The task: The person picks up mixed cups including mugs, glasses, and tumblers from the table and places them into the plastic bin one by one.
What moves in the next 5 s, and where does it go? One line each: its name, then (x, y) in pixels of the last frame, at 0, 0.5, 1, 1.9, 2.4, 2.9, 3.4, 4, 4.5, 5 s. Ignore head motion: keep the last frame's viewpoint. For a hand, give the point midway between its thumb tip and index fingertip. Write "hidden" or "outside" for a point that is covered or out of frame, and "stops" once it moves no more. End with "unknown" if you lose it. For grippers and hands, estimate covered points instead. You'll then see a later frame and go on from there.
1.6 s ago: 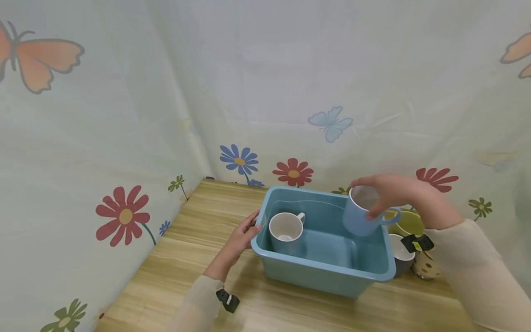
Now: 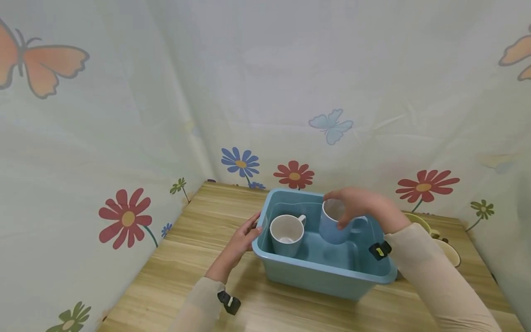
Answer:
light blue mug: (335, 221) (330, 226) (325, 229) (320, 233) (317, 234) (315, 235) stops
right hand: (322, 212) (316, 217) (311, 221) (307, 225) (306, 225) stops

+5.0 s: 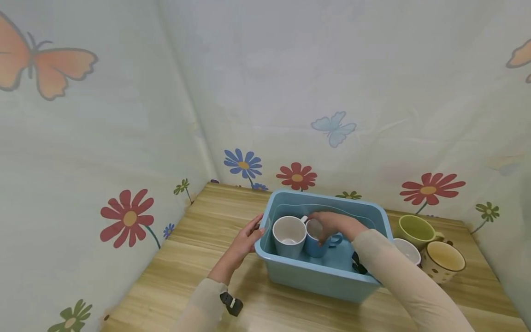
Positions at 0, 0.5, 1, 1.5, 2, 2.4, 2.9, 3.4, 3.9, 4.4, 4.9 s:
right hand: (305, 230) (304, 229) (305, 223) (308, 223) (309, 217) (310, 216) (309, 214) (318, 214) (328, 217) (338, 216) (349, 215)

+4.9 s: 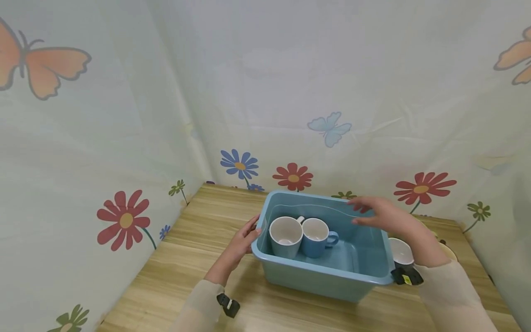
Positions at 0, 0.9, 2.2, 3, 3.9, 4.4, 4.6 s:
right hand: (342, 213) (371, 217) (388, 239) (384, 248) (381, 249) stops

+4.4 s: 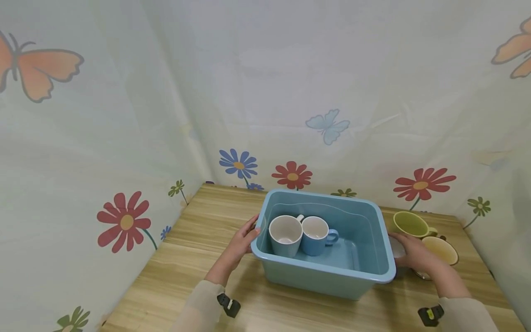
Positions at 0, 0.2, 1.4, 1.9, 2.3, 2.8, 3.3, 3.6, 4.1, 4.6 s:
dark gray mug: (398, 256) (398, 256) hidden hidden hidden (400, 253) (407, 252) (409, 249) (412, 243) (417, 231)

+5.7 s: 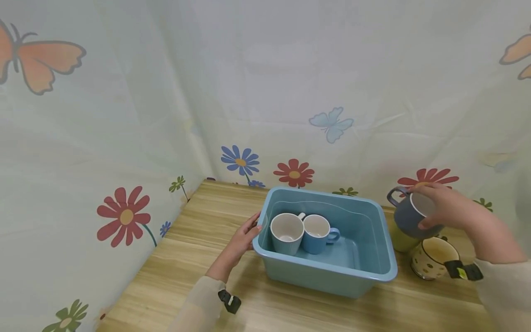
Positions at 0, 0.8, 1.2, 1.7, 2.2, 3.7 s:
dark gray mug: (418, 216) (387, 209) (375, 210) (364, 213) (356, 218) (353, 229)
right hand: (407, 208) (374, 202) (361, 204) (351, 208) (343, 215) (340, 225)

